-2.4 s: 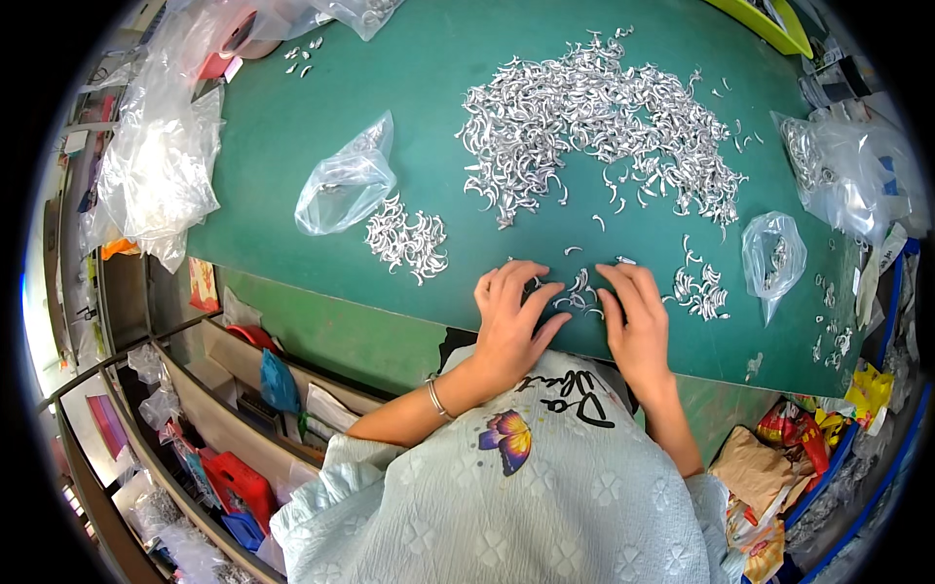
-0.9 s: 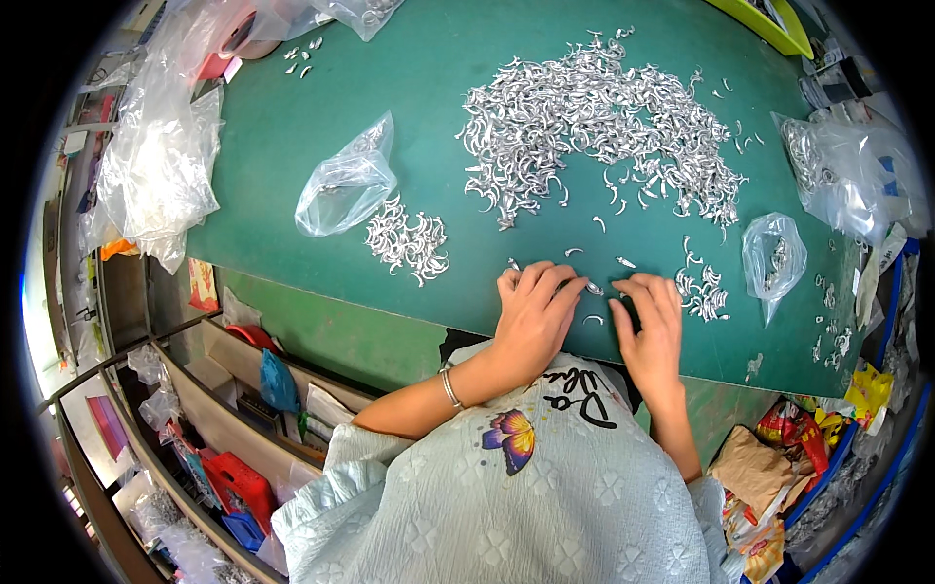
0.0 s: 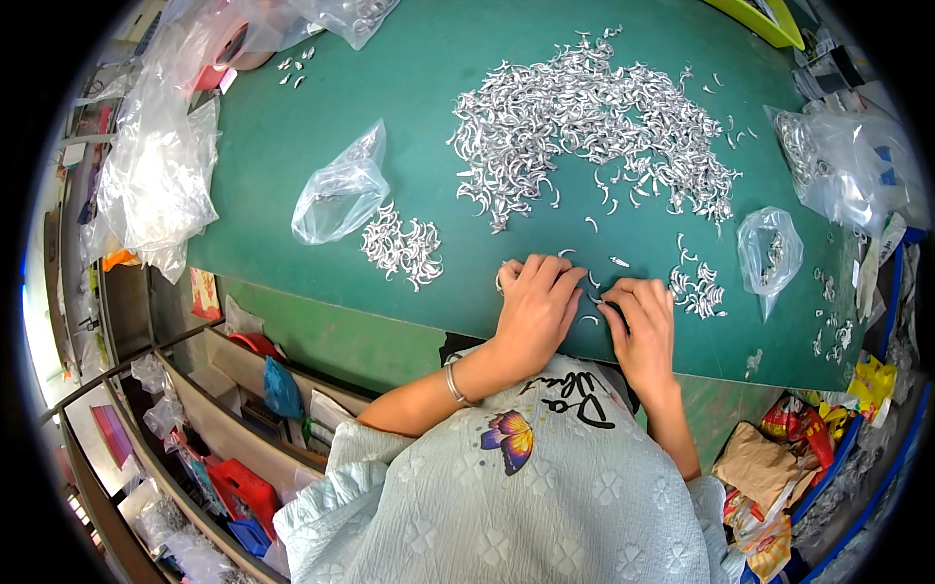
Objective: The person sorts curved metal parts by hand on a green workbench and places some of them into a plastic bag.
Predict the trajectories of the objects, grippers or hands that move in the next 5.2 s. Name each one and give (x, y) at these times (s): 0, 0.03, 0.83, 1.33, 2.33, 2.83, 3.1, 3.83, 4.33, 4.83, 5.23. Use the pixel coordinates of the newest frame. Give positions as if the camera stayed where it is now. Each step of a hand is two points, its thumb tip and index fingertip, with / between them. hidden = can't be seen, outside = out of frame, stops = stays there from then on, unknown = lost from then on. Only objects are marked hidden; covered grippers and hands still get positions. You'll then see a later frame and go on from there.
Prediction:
handful of curved metal parts: (587, 292) (587, 292) (526, 285) (522, 283) (471, 259) hidden hidden hidden hidden hidden hidden
left hand: (573, 295)/(583, 272) (573, 296)/(583, 273) (545, 313)/(557, 300) (549, 311)/(556, 302) (498, 277)/(495, 260) (491, 263)/(495, 242) (582, 266)/(601, 233) (570, 273)/(585, 235) (589, 257)/(605, 222) (576, 246)/(587, 209) (575, 257)/(617, 213)
right hand: (603, 308)/(608, 295) (602, 307)/(607, 296) (629, 309)/(633, 296) (630, 279)/(637, 261) (662, 278)/(668, 264) (606, 258)/(611, 234) (622, 245)/(623, 218) (603, 277)/(610, 251) (672, 266)/(685, 247) (600, 238)/(610, 194) (613, 260)/(620, 219)

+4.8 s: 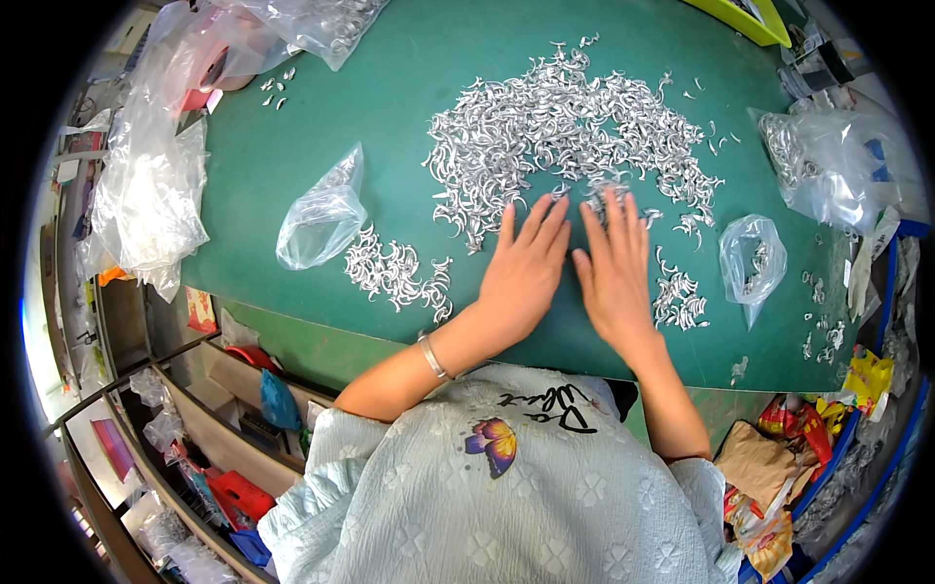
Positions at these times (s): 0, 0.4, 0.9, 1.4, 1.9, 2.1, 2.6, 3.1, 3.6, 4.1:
handful of curved metal parts: hidden hidden (569, 278) (576, 279) (566, 297) (565, 300) (560, 305) (550, 305) (537, 311) (514, 312)
left hand: (554, 261)/(565, 223) (553, 272)/(593, 228) (528, 312)/(554, 277) (534, 293)/(551, 265) (539, 305)/(551, 278) (538, 310)/(547, 283) (555, 340)/(571, 307) (535, 327)/(542, 295) (546, 338)/(553, 308) (512, 323)/(513, 293)
right hand: (578, 252)/(587, 207) (592, 273)/(598, 233) (594, 313)/(592, 279) (596, 296)/(599, 272) (574, 317)/(581, 302) (580, 293)/(586, 274) (579, 319)/(583, 298) (576, 326)/(581, 308) (582, 300)/(580, 281) (571, 296)/(573, 287)

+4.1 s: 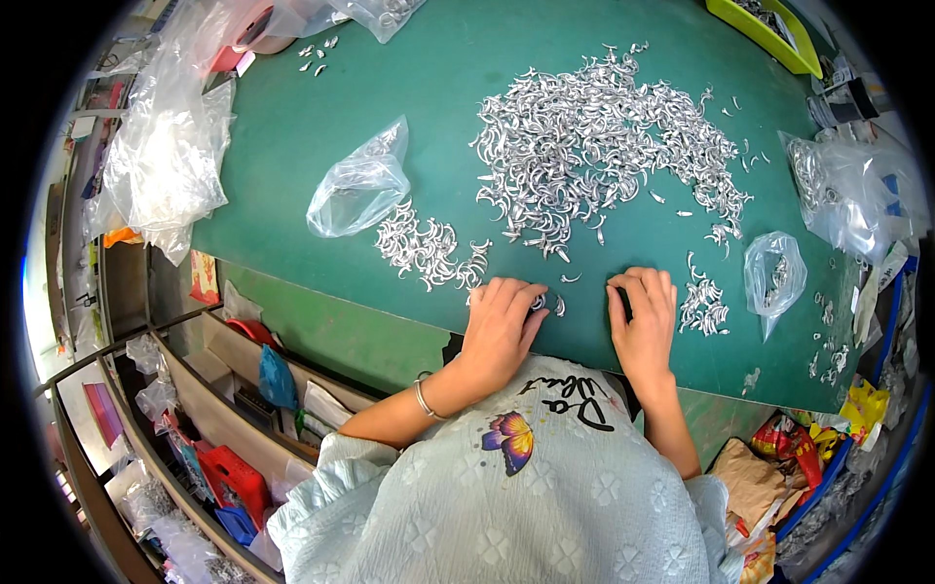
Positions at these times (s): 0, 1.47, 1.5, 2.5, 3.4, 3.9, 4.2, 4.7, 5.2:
handful of curved metal parts: (545, 302) (530, 295) (519, 290) hidden (552, 241) (579, 265) (577, 262) (576, 285) (583, 302)
left hand: (540, 314)/(547, 283) (549, 314)/(553, 296) (539, 310)/(544, 294) (518, 286)/(525, 265) (537, 258)/(540, 213) (547, 279)/(561, 254) (552, 261)/(557, 234) (550, 296)/(555, 279) (552, 298)/(557, 277)
right hand: (602, 293)/(606, 283) (622, 295)/(632, 281) (609, 293)/(617, 279) (567, 272)/(579, 261) (559, 266)/(555, 220) (598, 314)/(606, 270) (610, 302)/(617, 273) (582, 316)/(585, 301) (600, 307)/(606, 294)

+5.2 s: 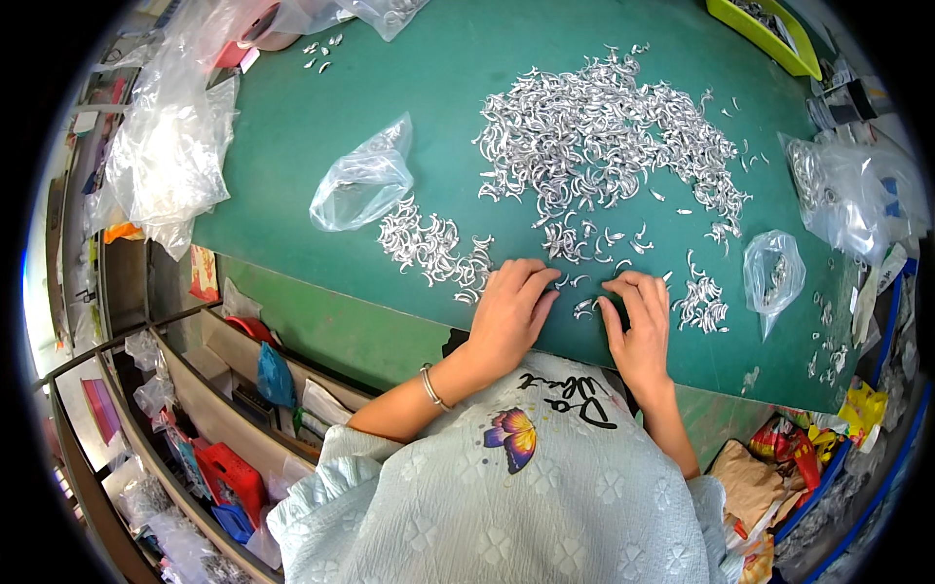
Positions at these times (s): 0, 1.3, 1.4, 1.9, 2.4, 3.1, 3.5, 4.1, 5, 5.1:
handful of curved metal parts: (583, 299) (585, 310) (578, 314) (581, 313) (594, 316) (567, 310) (589, 299) (588, 298) stops
left hand: (552, 296)/(558, 274) (565, 330)/(581, 309) (556, 323)/(571, 299) (561, 310)/(568, 298) (587, 340)/(599, 324) (562, 326)/(573, 303) (566, 330)/(579, 308) (560, 295)/(576, 268) (556, 298)/(566, 277) (558, 297)/(564, 276)
right hand: (600, 305)/(606, 292) (599, 315)/(602, 297) (593, 318)/(599, 296) (584, 324)/(591, 307) (609, 306)/(613, 296) (600, 308)/(614, 261) (597, 347)/(600, 299) (621, 299)/(612, 259) (615, 322)/(607, 294) (611, 328)/(603, 299)

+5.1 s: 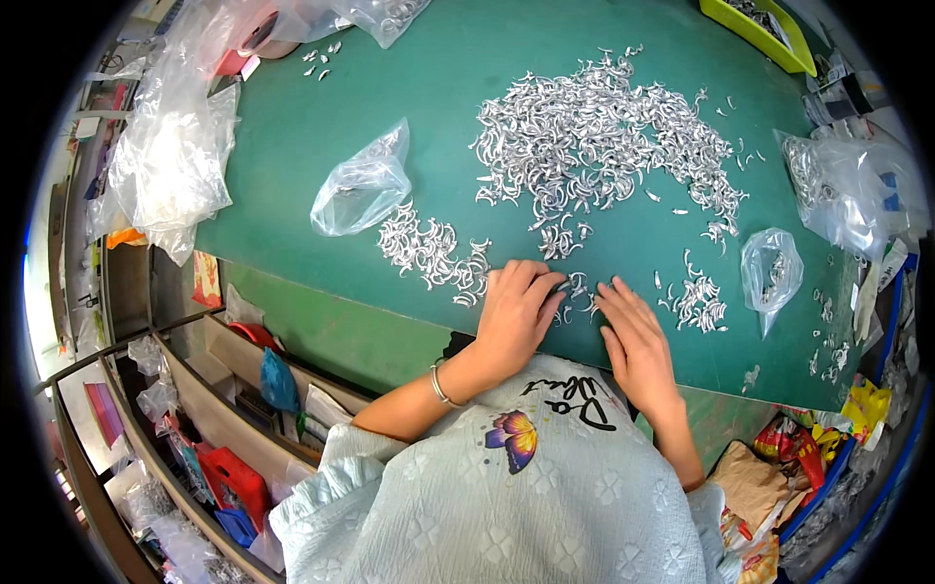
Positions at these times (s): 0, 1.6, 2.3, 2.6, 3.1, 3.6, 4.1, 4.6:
handful of curved metal parts: (579, 296) (592, 311) (587, 314) (585, 313) (577, 310) (588, 316) (586, 317) (594, 326)
left hand: (556, 298)/(562, 278) (562, 314)/(578, 287) (570, 328)/(580, 311) (568, 326)/(578, 307) (564, 323)/(572, 301) (567, 324)/(574, 304) (573, 314)/(581, 302) (575, 315)/(588, 291)
right hand: (609, 328)/(601, 300) (611, 329)/(618, 309) (607, 327)/(611, 309) (593, 328)/(601, 312) (583, 318)/(591, 306) (600, 317)/(601, 306) (592, 318)/(596, 308) (639, 311)/(646, 307)

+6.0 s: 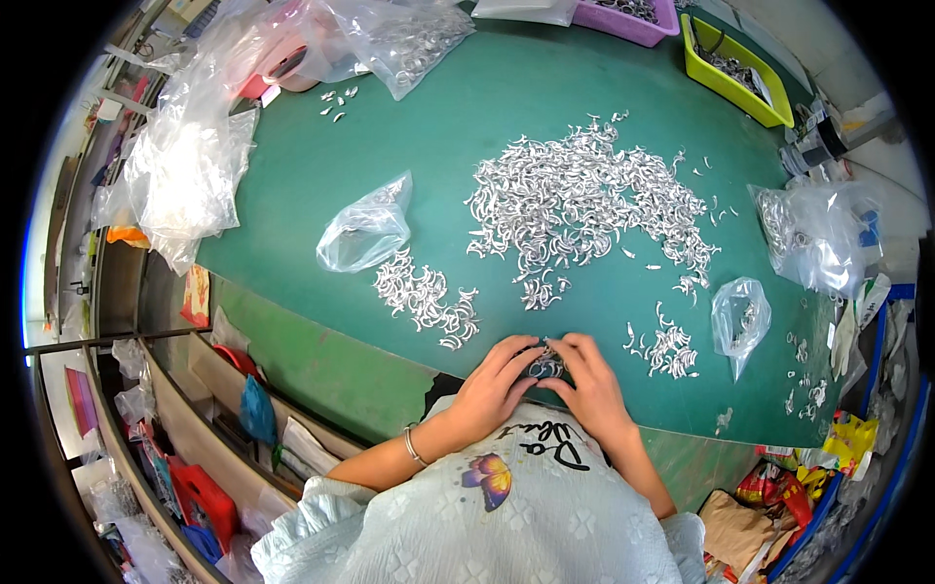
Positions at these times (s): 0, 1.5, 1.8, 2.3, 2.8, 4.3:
medium pile of curved metal parts: (424, 298) (424, 298) (404, 289) (389, 280) (409, 282) (409, 282)
small pile of curved metal parts: (671, 350) (671, 350) (671, 350) (671, 350) (651, 348) (679, 354)
handful of curved metal parts: (545, 364) (468, 291) hidden hidden hidden hidden
left hand: (532, 384)/(541, 350) (508, 316)/(510, 303) (474, 290)/(475, 281) (456, 266)/(457, 246) (526, 273)/(523, 234) (552, 313)/(562, 283)
right hand: (544, 384)/(557, 341) (543, 314)/(541, 290) (563, 314)/(568, 291) (585, 327)/(593, 299) (638, 358)/(648, 325) unknown

